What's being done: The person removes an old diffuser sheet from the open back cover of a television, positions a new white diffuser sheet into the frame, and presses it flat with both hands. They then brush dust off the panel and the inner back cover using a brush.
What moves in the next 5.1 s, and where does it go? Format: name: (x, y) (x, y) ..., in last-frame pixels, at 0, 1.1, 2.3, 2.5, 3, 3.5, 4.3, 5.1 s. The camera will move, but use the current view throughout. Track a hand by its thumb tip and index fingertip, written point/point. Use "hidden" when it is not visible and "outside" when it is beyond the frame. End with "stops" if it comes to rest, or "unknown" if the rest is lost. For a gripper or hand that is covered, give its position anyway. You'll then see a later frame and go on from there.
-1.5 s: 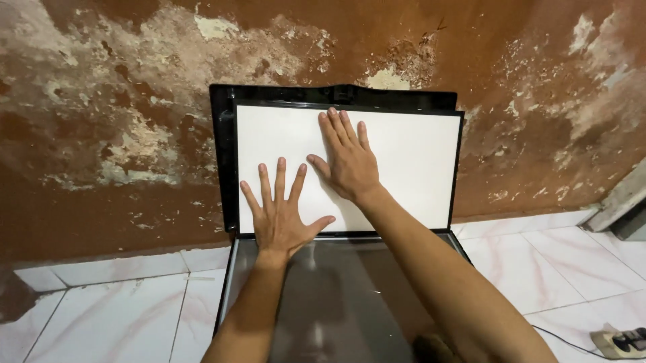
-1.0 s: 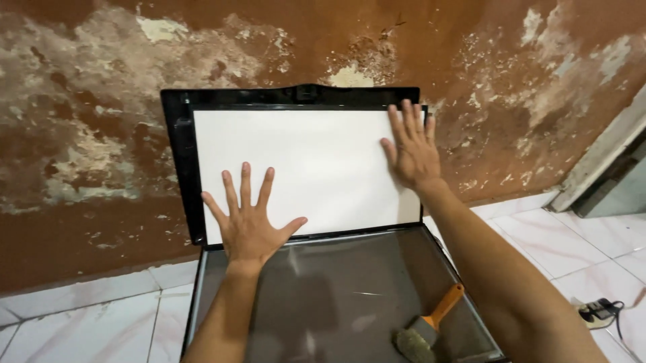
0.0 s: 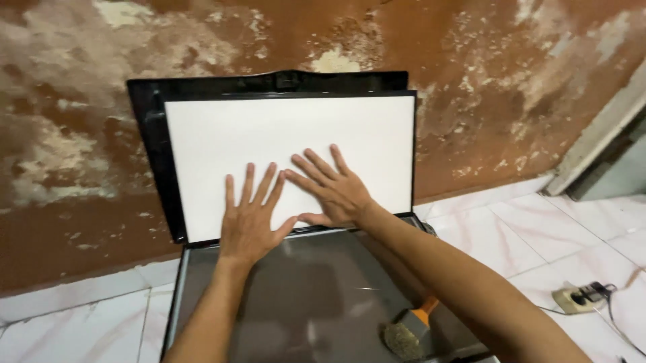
paintbrush with orange handle: (418, 321) (418, 321) (418, 321) (418, 321) (418, 321) (333, 216) (412, 207) (310, 119)
left hand: (298, 218)/(285, 177) (304, 219)/(293, 173) (310, 221)/(299, 178) (309, 221)/(297, 175) (308, 224)/(291, 175) (303, 223)/(285, 174) (302, 221)/(288, 174) (302, 221)/(290, 177)
right hand: (298, 221)/(285, 174) (311, 224)/(305, 169) (377, 164)/(400, 123) (375, 133)/(406, 98) (459, 327)/(423, 316) (363, 222)/(346, 207) (428, 216)/(422, 209) (334, 122)/(332, 124)

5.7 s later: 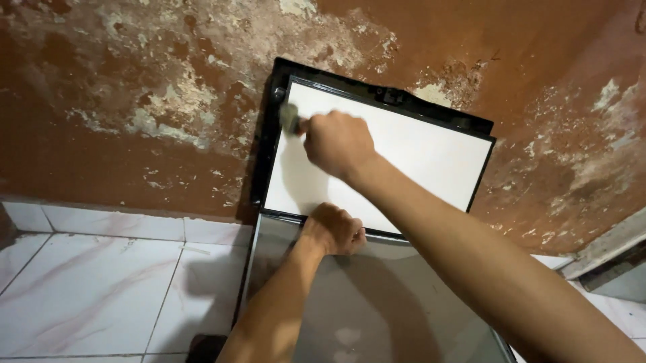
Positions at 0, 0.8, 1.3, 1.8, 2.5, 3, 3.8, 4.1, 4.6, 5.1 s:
paintbrush with orange handle: (303, 125) (356, 194) (488, 238) (525, 186) (432, 251) (413, 259) (421, 260) (423, 269) stops
left hand: (359, 229)/(345, 235) (381, 264)/(347, 245) (374, 217)/(380, 183) (378, 219)/(383, 184) (382, 219)/(385, 185) (383, 217)/(383, 184) (381, 217)/(382, 184) (381, 219)/(383, 185) (393, 223)/(387, 183) (354, 221)/(338, 233)
right hand: (313, 141)/(311, 136) (373, 197)/(359, 192) (506, 253)/(492, 247) (529, 205)/(525, 189) (447, 278)/(442, 252) (442, 281)/(432, 265) (444, 283)/(443, 271) (463, 270)/(467, 265) outside outside

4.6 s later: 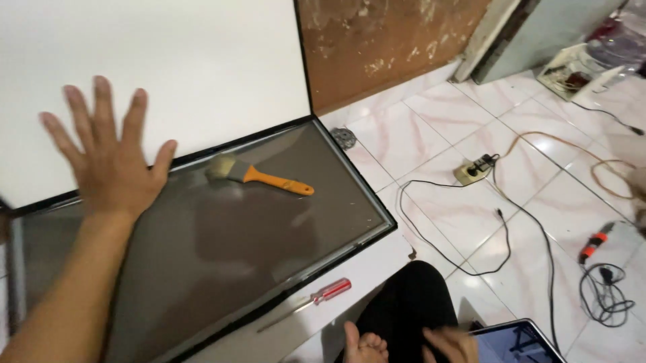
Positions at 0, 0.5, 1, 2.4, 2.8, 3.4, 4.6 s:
backlight panel with white sheet and grey metal back: (146, 66) (146, 66) (146, 66) (146, 66) (146, 66) (153, 65) (161, 77)
paintbrush with orange handle: (252, 174) (252, 174) (252, 174) (252, 174) (211, 168) (231, 174) (231, 174)
left hand: (173, 147)/(139, 96) (164, 156)/(155, 180) (395, 348)/(412, 357) (156, 134)/(125, 81) (169, 136)/(129, 81) (129, 125)/(64, 94) (72, 32)/outside
right hand: (393, 329)/(397, 322) (390, 359)/(399, 350) outside (279, 172)/(281, 152) (218, 172)/(217, 163) (265, 68)/(290, 51) (280, 59)/(301, 68)

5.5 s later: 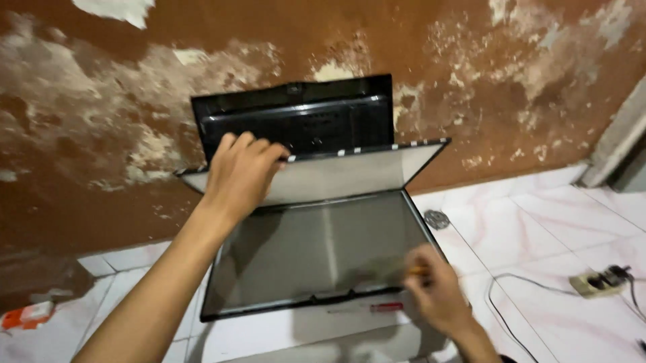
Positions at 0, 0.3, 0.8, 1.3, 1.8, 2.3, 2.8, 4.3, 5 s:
backlight panel with white sheet and grey metal back: (315, 178) (309, 243) (318, 247) (319, 242) (318, 245) (324, 239) (318, 243) (318, 244) (316, 238)
paintbrush with orange handle: (414, 271) (500, 276) (460, 276) (466, 277) (463, 278) (458, 258) (463, 259) (465, 269) (465, 260)
left hand: (278, 163)/(281, 157) (272, 283)/(290, 270) (292, 292)/(294, 284) (293, 282)/(293, 280) (295, 291)/(290, 285) (263, 304)/(209, 268) (248, 311)/(201, 278) (240, 305)/(198, 264) (236, 290)/(196, 270)
right hand: (413, 279)/(409, 268) (475, 264)/(465, 257) (445, 267)/(443, 257) (448, 270)/(449, 252) (440, 269)/(443, 255) (444, 263)/(443, 261) (434, 257)/(438, 259) (441, 275)/(451, 277) (448, 263)/(454, 269)

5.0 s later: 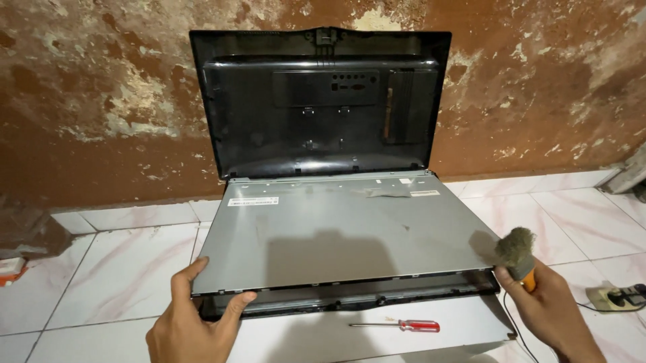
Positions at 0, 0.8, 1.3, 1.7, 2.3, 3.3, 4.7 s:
backlight panel with white sheet and grey metal back: (339, 228) (339, 229) (336, 228) (337, 232) (342, 229) (342, 233) (346, 240)
paintbrush with orange handle: (526, 274) (524, 273) (510, 273) (517, 275) (510, 275) (519, 282) (481, 236)
left hand: (248, 293)/(196, 264) (254, 293)/(193, 263) (250, 296)/(191, 274) (253, 306)/(184, 278) (257, 310)/(209, 282) (291, 314)/(231, 271) (335, 269)/(310, 258)
right hand: (501, 274)/(503, 280) (502, 274)/(505, 262) (492, 280)/(492, 260) (491, 282)/(499, 261) (478, 285)/(493, 287) (477, 286)/(504, 307) (467, 270)/(487, 262)

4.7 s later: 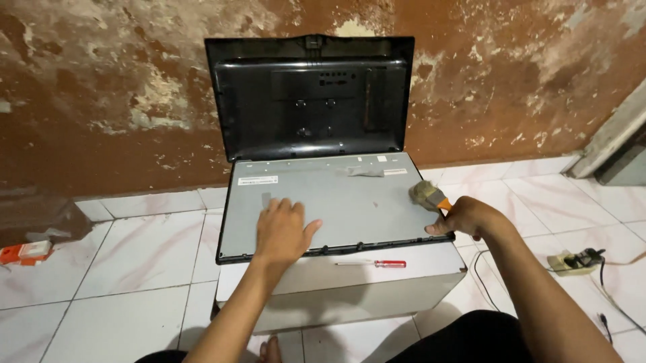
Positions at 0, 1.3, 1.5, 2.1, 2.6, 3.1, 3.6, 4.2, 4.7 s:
paintbrush with orange handle: (441, 203) (379, 148) (362, 151) (370, 141) (377, 144) (376, 138) (375, 137) (375, 139) (370, 137)
left hand: (319, 224)/(299, 219) (336, 211)/(329, 197) (334, 212)/(328, 200) (333, 206)/(329, 196) (332, 211)/(327, 199) (331, 209)/(327, 200) (330, 207)/(327, 198) (329, 205)/(326, 196) (330, 199)/(324, 197)
right hand: (429, 230)/(448, 225) (379, 180)/(377, 168) (368, 169)/(366, 165) (368, 167)/(366, 159) (373, 163)/(375, 160) (374, 158)/(376, 155) (374, 158)/(375, 155) (374, 161)/(375, 157) (368, 158)/(370, 154)

